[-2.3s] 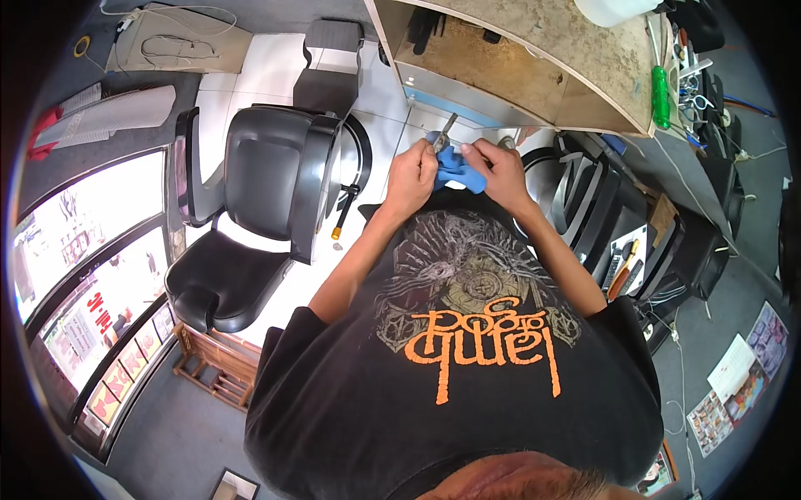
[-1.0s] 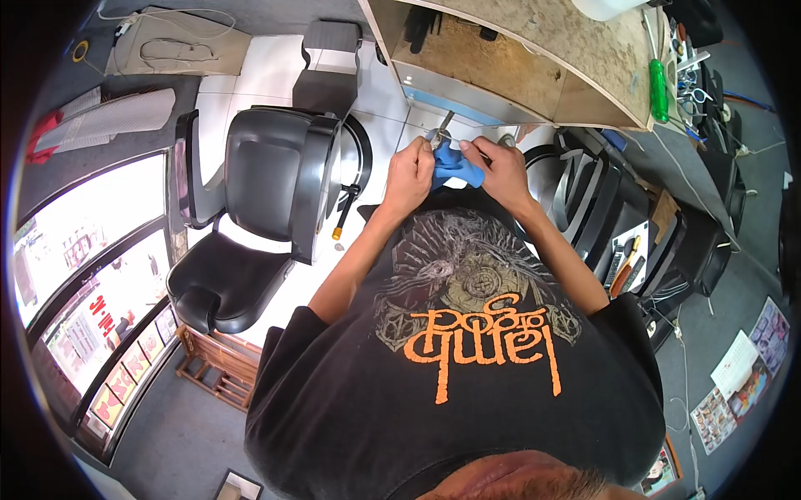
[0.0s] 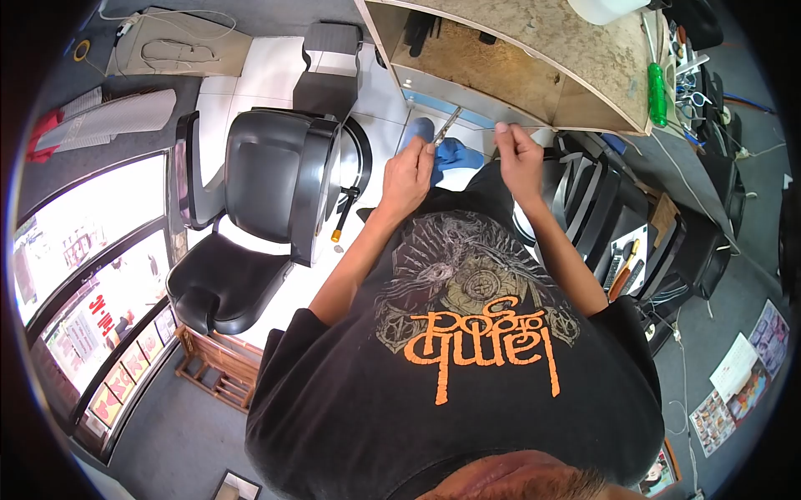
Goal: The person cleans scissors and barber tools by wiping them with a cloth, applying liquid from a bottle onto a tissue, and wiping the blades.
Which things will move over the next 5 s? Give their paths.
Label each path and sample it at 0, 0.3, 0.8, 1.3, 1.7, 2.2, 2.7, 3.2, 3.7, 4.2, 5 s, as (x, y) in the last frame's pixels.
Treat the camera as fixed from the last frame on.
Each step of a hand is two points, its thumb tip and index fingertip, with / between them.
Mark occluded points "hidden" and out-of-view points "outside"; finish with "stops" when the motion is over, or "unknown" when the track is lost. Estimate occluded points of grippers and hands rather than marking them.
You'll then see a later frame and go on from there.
metal straight razor: (444, 129) (447, 130) (425, 122) (427, 123) (423, 121) (433, 123) (435, 119) (448, 123) (442, 133) (444, 127) (450, 134)
blue cloth: (454, 157) (455, 170) (431, 169) (429, 178) (430, 170) (441, 167) (445, 164) (455, 166) (450, 175) (456, 173) (458, 179)
slim steel scissors: (491, 126) (493, 119) (458, 130) (460, 126) (465, 120) (503, 102) (518, 74) (526, 80) stops
white spray bottle with orange nozzle: (611, 5) (611, 5) (611, 5) (611, 5) (611, 5) (611, 5) (611, 5) (611, 5) outside (528, 205) (510, 197)
left hand: (431, 145)/(426, 156) (429, 141)/(429, 161) (412, 127)/(418, 154) (411, 125)/(411, 158) (409, 124)/(416, 152) (423, 135)/(430, 154) (425, 136)/(427, 152) (436, 141)/(436, 154) (428, 152)/(432, 158) (433, 149)/(430, 159) (439, 151)/(434, 160)
right hand: (494, 128)/(496, 144) (494, 121)/(495, 137) (460, 134)/(464, 138) (458, 131)/(463, 136) (470, 124)/(466, 143) (506, 107)/(499, 115) (517, 93)/(519, 77) unknown

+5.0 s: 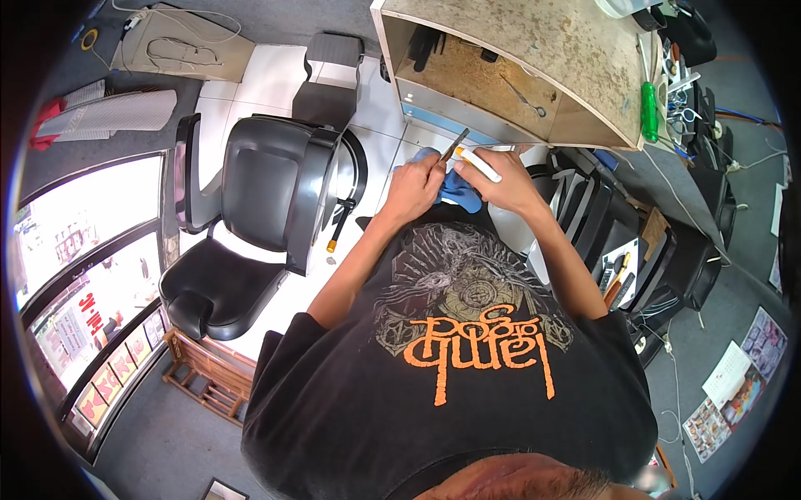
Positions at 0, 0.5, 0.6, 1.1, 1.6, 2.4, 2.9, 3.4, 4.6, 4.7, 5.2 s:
white spray bottle with orange nozzle: (507, 210) (509, 209) (512, 209) (505, 212) (507, 211) (653, 59) (634, 39) stops

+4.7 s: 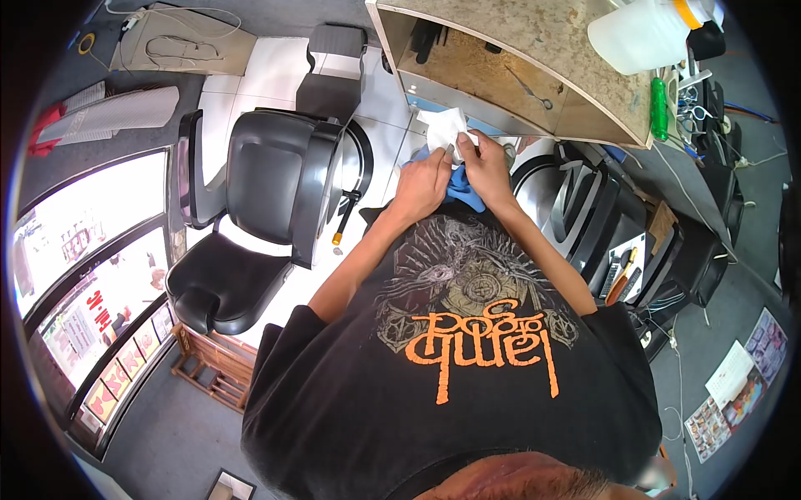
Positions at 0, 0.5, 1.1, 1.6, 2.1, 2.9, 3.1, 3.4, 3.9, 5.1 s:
white tissue: (446, 129) (442, 130) (452, 128) (450, 125) (449, 134) (468, 110) (490, 121) (485, 126) (458, 141) (442, 146)
left hand: (446, 161)/(443, 162) (447, 159)/(441, 161) (448, 160)/(444, 164) (443, 160)/(442, 166) (444, 166)/(443, 172) (435, 164)/(437, 175) (428, 159)/(432, 175) (431, 159)/(436, 175) (434, 158)/(439, 169) (442, 164)/(439, 168)
right hand: (457, 136)/(456, 136) (455, 138)/(456, 138) (460, 137)/(469, 142) (457, 151)/(457, 138) (459, 154)/(462, 143) (479, 126)/(483, 120) (505, 115)/(499, 111) (502, 119)/(495, 115) (470, 129)/(463, 125) (448, 147)/(443, 149)

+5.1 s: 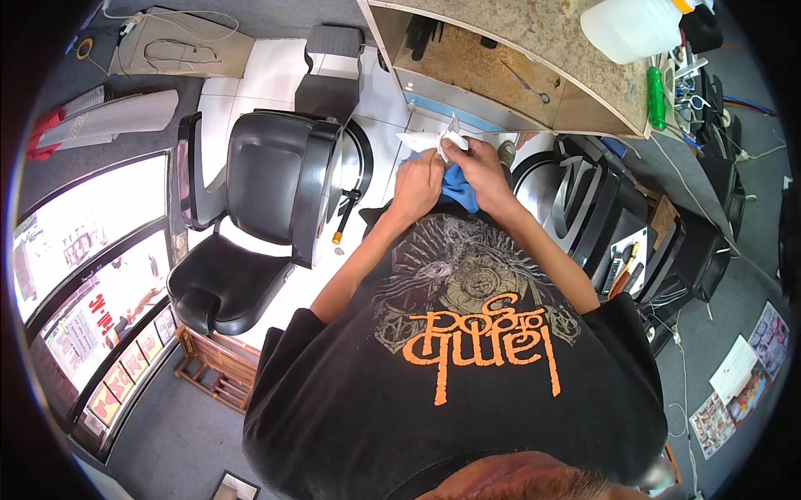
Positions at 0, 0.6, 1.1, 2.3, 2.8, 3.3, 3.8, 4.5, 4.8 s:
metal straight razor: (447, 134) (441, 129) (449, 139) (417, 116) (424, 132) (434, 120) (440, 118) (444, 122) (447, 125)
blue cloth: (458, 187) (458, 180) (459, 185) (428, 168) (421, 167) (432, 169) (436, 163) (456, 167) (457, 175)
white tissue: (438, 141) (466, 108) (472, 99) (467, 90) (433, 118) (518, 77) (524, 103) (491, 110) (447, 121)
left hand: (439, 159)/(437, 163) (430, 150)/(433, 161) (437, 158)/(437, 158) (400, 127)/(407, 141) (412, 133)/(413, 145) (423, 131)/(424, 154) (420, 132)/(426, 154) (432, 135)/(438, 154) (441, 139)/(441, 152)
right hand: (444, 141)/(439, 145) (477, 113)/(467, 113) (477, 103)/(474, 101) (467, 103)/(466, 95) (436, 120)/(445, 114) (521, 81)/(521, 72) (534, 113)/(524, 96) (501, 116)/(498, 101) (458, 128)/(457, 119)

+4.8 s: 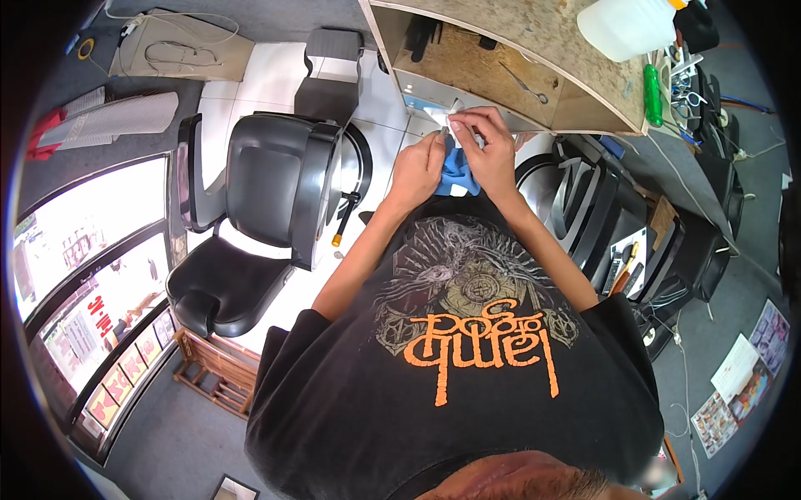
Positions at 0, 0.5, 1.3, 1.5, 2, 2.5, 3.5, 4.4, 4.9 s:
metal straight razor: (447, 125) (452, 124) (448, 126) (449, 122) (449, 121) (445, 128) (431, 121) (443, 121) (445, 129)
blue cloth: (457, 174) (460, 182) (459, 186) (461, 183) (462, 182) (456, 179) (439, 171) (455, 176) (457, 183)
white tissue: (447, 120) (440, 130) (437, 131) (441, 128) (444, 128) (471, 105) (477, 115) (442, 122) (447, 123)
left hand: (440, 138)/(440, 151) (442, 142)/(441, 153) (435, 142)/(438, 159) (436, 143)/(440, 158) (436, 144)/(439, 158) (431, 145)/(433, 161) (407, 133)/(413, 159) (435, 139)/(435, 150) (442, 143)/(439, 153)
right hand: (457, 127)/(456, 118) (455, 134)/(454, 130) (452, 139)/(452, 136) (454, 136)/(454, 133) (453, 134)/(454, 130) (476, 112)/(474, 105) (481, 106)/(479, 99) (452, 115)/(451, 122) (456, 117)/(455, 128)

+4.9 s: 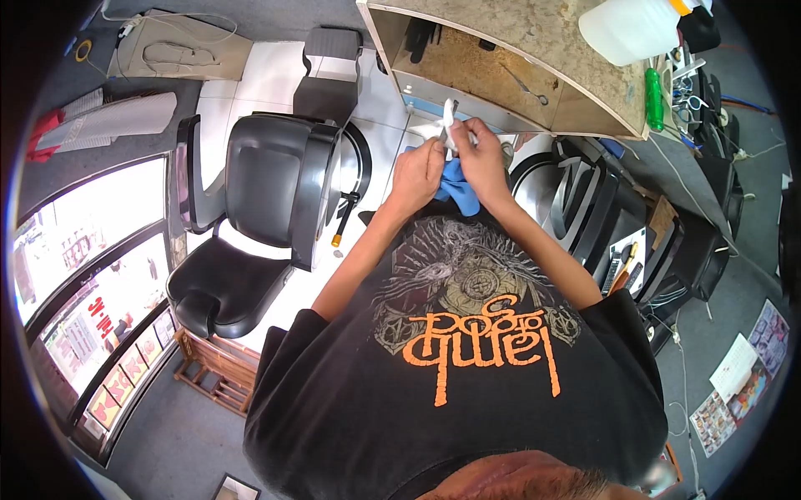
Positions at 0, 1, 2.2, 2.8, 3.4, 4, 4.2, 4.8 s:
metal straight razor: (444, 132) (451, 124) (450, 123) (454, 129) (451, 133) (459, 117) (462, 124) (456, 125)
blue cloth: (457, 186) (463, 180) (459, 186) (465, 186) (441, 189) (461, 189) (467, 196) (465, 188)
white tissue: (447, 126) (484, 100) (450, 130) (469, 118) (456, 121) (455, 133) (455, 132) (503, 98)
right hand: (456, 120)/(455, 130) (497, 97)/(488, 111) (450, 135)/(460, 137) (471, 119)/(476, 125) (466, 123)/(466, 127) (459, 132)/(468, 133) (461, 133)/(470, 132) (502, 97)/(502, 103)

